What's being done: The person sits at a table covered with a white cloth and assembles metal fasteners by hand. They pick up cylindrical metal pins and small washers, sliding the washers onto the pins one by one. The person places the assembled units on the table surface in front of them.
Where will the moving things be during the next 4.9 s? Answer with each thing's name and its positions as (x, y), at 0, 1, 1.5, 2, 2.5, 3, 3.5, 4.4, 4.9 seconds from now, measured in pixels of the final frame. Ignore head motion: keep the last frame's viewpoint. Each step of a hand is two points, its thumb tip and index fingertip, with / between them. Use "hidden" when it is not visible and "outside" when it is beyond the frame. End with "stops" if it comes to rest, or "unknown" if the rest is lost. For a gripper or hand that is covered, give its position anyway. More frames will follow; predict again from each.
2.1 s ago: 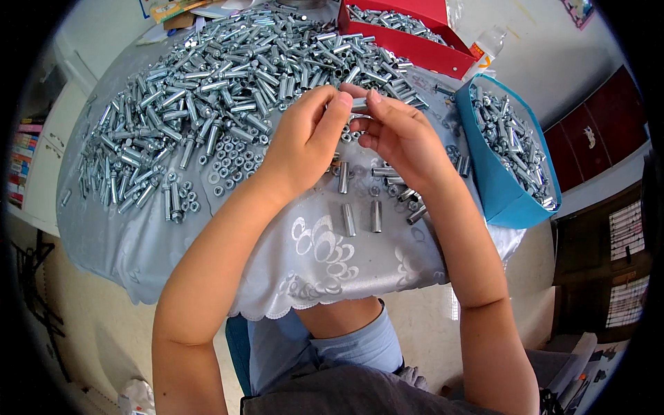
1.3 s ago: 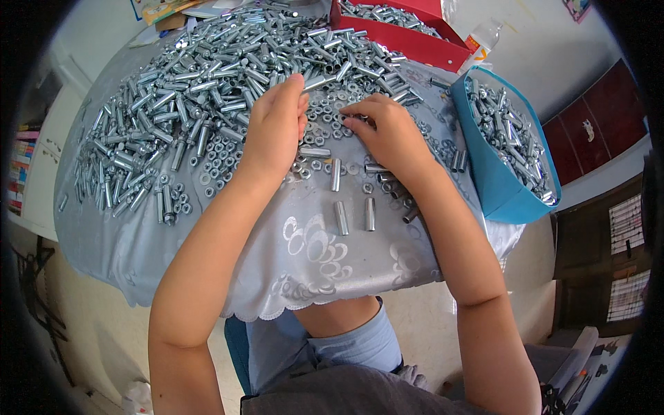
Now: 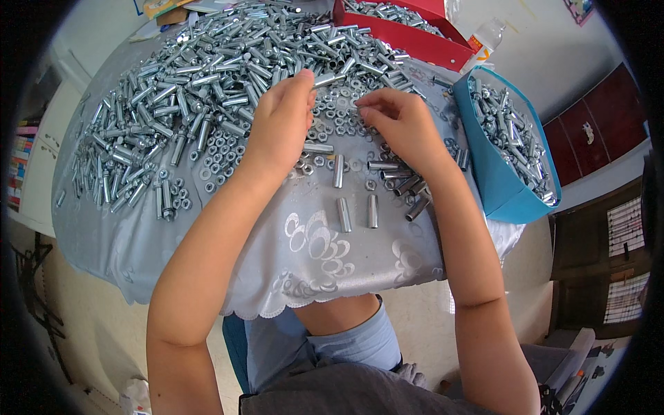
metal sleeve anchor bolt: (324, 80) (340, 95) (350, 94) (348, 92) (330, 79) (328, 80) (334, 92) (339, 96) (342, 95)
flat metal washer: (358, 105) (358, 94) (366, 92) (364, 92) (345, 76) (342, 77) (349, 90) (356, 95) (359, 93)
small spring washer: hidden hidden hidden hidden hidden (367, 138) (363, 99) (366, 94) (369, 93)
left hand: (310, 72)/(306, 106) (327, 81)/(327, 118) (332, 77)/(321, 120) (331, 77)/(319, 115) (315, 66)/(306, 106) (314, 70)/(305, 106) (323, 78)/(310, 114) (327, 81)/(313, 118) (328, 80)/(312, 117)
right hand: (366, 115)/(363, 106) (368, 88)/(359, 89) (386, 83)/(371, 87) (384, 84)/(373, 87) (365, 111)/(372, 108) (375, 139)/(381, 132) (368, 106)/(369, 100) (370, 93)/(368, 98) (374, 89)/(369, 101)

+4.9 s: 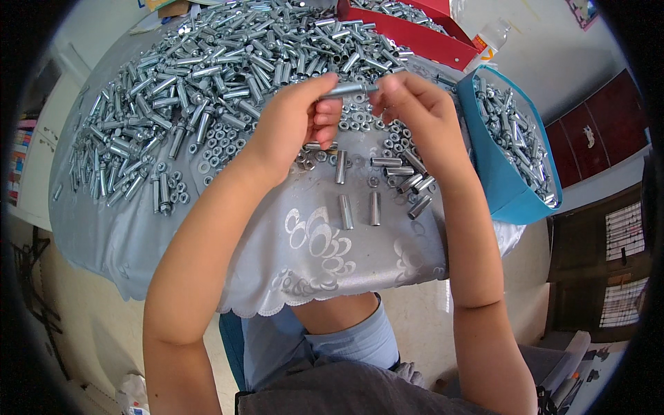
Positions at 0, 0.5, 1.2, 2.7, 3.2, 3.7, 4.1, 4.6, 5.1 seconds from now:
metal sleeve anchor bolt: (347, 89) (339, 87) (339, 90) (342, 90) (343, 92) (344, 96) (344, 98) (284, 12) hidden
small spring washer: (373, 88) (360, 84) (359, 90) (361, 90) (362, 93) (364, 97) (363, 99) hidden hidden
metal hex nut: hidden (361, 123) (368, 79) (372, 91) (370, 94) (369, 98) (367, 99) hidden hidden
left hand: (333, 74)/(315, 111) (326, 71)/(311, 108) (326, 77)/(312, 111) (329, 75)/(313, 111) (330, 77)/(313, 112) (331, 78)/(315, 113) (334, 80)/(316, 115) (274, 26)/(301, 61) (337, 108)/(337, 84)
right hand: (379, 84)/(373, 96) (364, 131)/(379, 126) (376, 86)/(371, 76) (374, 108)/(378, 77) (374, 99)/(380, 82) (370, 107)/(374, 96) (367, 109)/(371, 94) (410, 69)/(400, 74) (412, 68)/(404, 73)

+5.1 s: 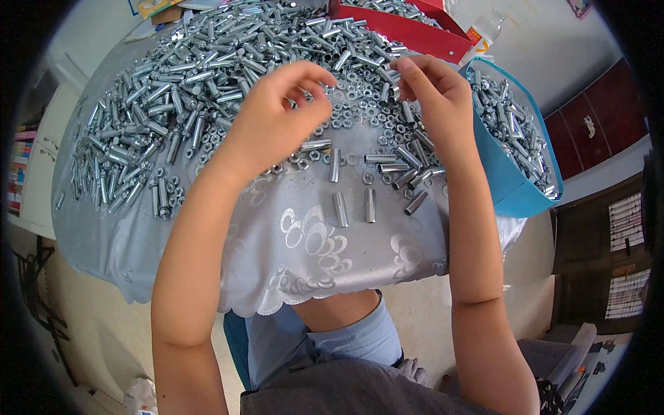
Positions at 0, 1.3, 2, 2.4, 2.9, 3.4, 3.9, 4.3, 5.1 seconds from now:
hollow metal sleeve: (315, 144) (319, 94) (310, 86) (309, 78) (312, 69) (331, 84) (338, 91) (340, 95) (340, 98)
threaded metal bolt: hidden hidden hidden (361, 59) (351, 76) (344, 118) (341, 129) (345, 116) (356, 98)
left hand: (328, 106)/(327, 83) (316, 97)/(320, 76) (318, 97)/(308, 73) (315, 90)/(310, 68) (305, 66)/(297, 48) (321, 82)/(314, 60) (334, 91)/(331, 67) (338, 95)/(335, 73) (347, 107)/(346, 90)
right hand: (402, 63)/(395, 69) (415, 90)/(432, 83) (380, 80)/(379, 65) (363, 62)/(364, 53) (363, 84)/(355, 71) (339, 111)/(343, 90) (338, 118)/(339, 83) (348, 123)/(346, 86) (368, 87)/(356, 79)

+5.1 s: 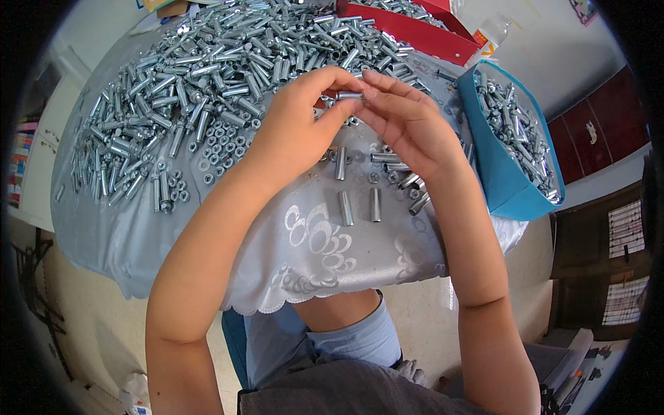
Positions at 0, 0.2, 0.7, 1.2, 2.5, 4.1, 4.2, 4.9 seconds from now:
hollow metal sleeve: (349, 95) (349, 88) (341, 75) (347, 77) (352, 91) (350, 85) stops
threaded metal bolt: (364, 96) (367, 89) (362, 74) (363, 77) (371, 93) (367, 88) (367, 89) (367, 83)
flat metal washer: hidden hidden hidden (362, 108) (366, 92) (360, 88) stops
left hand: (355, 105)/(355, 88) (351, 94)/(349, 81) (331, 70)/(331, 76) (335, 72)/(335, 77) (343, 86)/(342, 91) (342, 81)/(338, 85) (342, 81)/(338, 86) (340, 78)/(335, 79)
right hand: (376, 86)/(364, 78) (382, 82)/(374, 74) (382, 91)/(384, 80) (370, 115)/(368, 102) (374, 90)/(368, 96) (370, 94)/(363, 100) (369, 94)/(362, 100) (378, 84)/(369, 87)

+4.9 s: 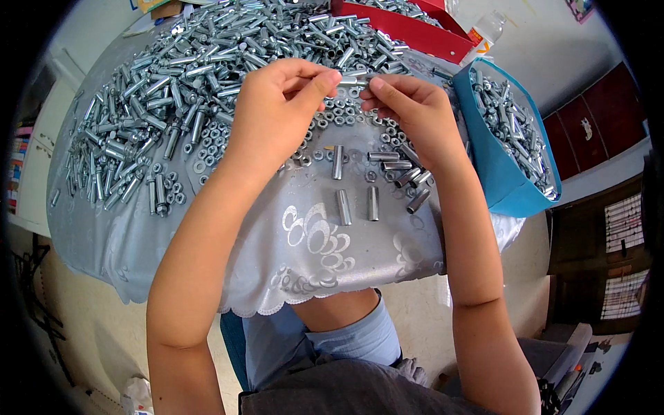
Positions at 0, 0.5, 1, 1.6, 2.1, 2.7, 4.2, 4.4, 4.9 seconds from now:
hollow metal sleeve: (347, 81) (341, 79) (347, 88) (341, 81) (342, 81) (336, 99) (312, 96) (314, 96) (327, 100)
threaded metal bolt: (363, 82) (359, 81) (366, 88) (361, 81) (362, 80) (354, 91) (329, 88) (332, 88) (342, 94)
flat metal washer: (357, 82) (351, 81) (360, 89) (355, 81) (355, 81) (348, 94) (324, 91) (326, 91) (339, 97)
small spring washer: (369, 82) (365, 83) (364, 88) (364, 81) (364, 81) (350, 92) (326, 90) (329, 90) hidden
metal hex nut: hidden hidden hidden hidden hidden hidden (356, 107) (353, 91) (345, 91)
left hand: (336, 77)/(331, 78) (332, 77)/(328, 79) (337, 80)/(337, 86) (330, 72)/(330, 81) (330, 72)/(331, 84) (341, 71)/(337, 110) (324, 75)/(326, 94) (325, 75)/(330, 94) (335, 86)/(330, 101)
right hand: (374, 83)/(365, 86) (370, 93)/(363, 83) (370, 96)/(368, 87) (376, 92)/(372, 78) (375, 96)/(373, 79) (360, 100)/(363, 89) (363, 115)/(363, 100) (359, 101)/(358, 87) (352, 102)/(349, 84)

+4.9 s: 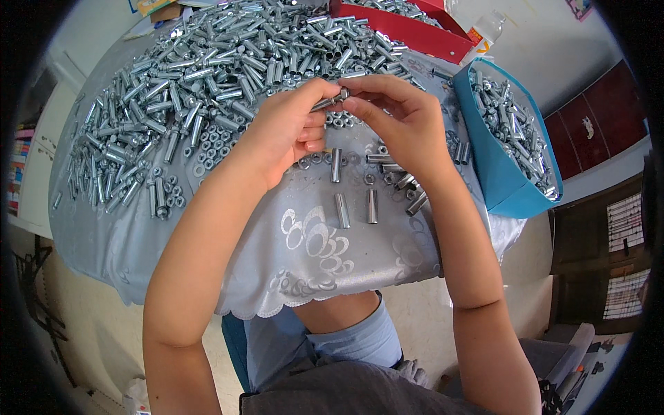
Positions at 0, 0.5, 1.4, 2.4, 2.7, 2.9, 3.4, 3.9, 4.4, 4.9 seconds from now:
hollow metal sleeve: (325, 103) (323, 106) (319, 99) (322, 106) (324, 106) (326, 105) (267, 29) hidden hidden hidden
metal hex nut: (343, 93) (343, 99) (336, 99) (336, 106) (339, 107) (340, 106) hidden hidden hidden hidden
left hand: (333, 88)/(329, 103) (330, 89)/(328, 105) (327, 65)/(311, 101) (328, 72)/(317, 104) (330, 71)/(319, 103) (333, 73)/(326, 104) (254, 16)/(276, 23) (258, 50)/(245, 37) (289, 95)/(281, 73) (282, 90)/(275, 87)
right hand: (350, 104)/(347, 86) (349, 109)/(345, 89) (351, 110)/(357, 102) (357, 117)/(362, 85) (349, 124)/(349, 94) (345, 120)/(351, 110) (400, 61)/(387, 85) (392, 67)/(384, 91) (407, 63)/(397, 83) (365, 81)/(367, 79)

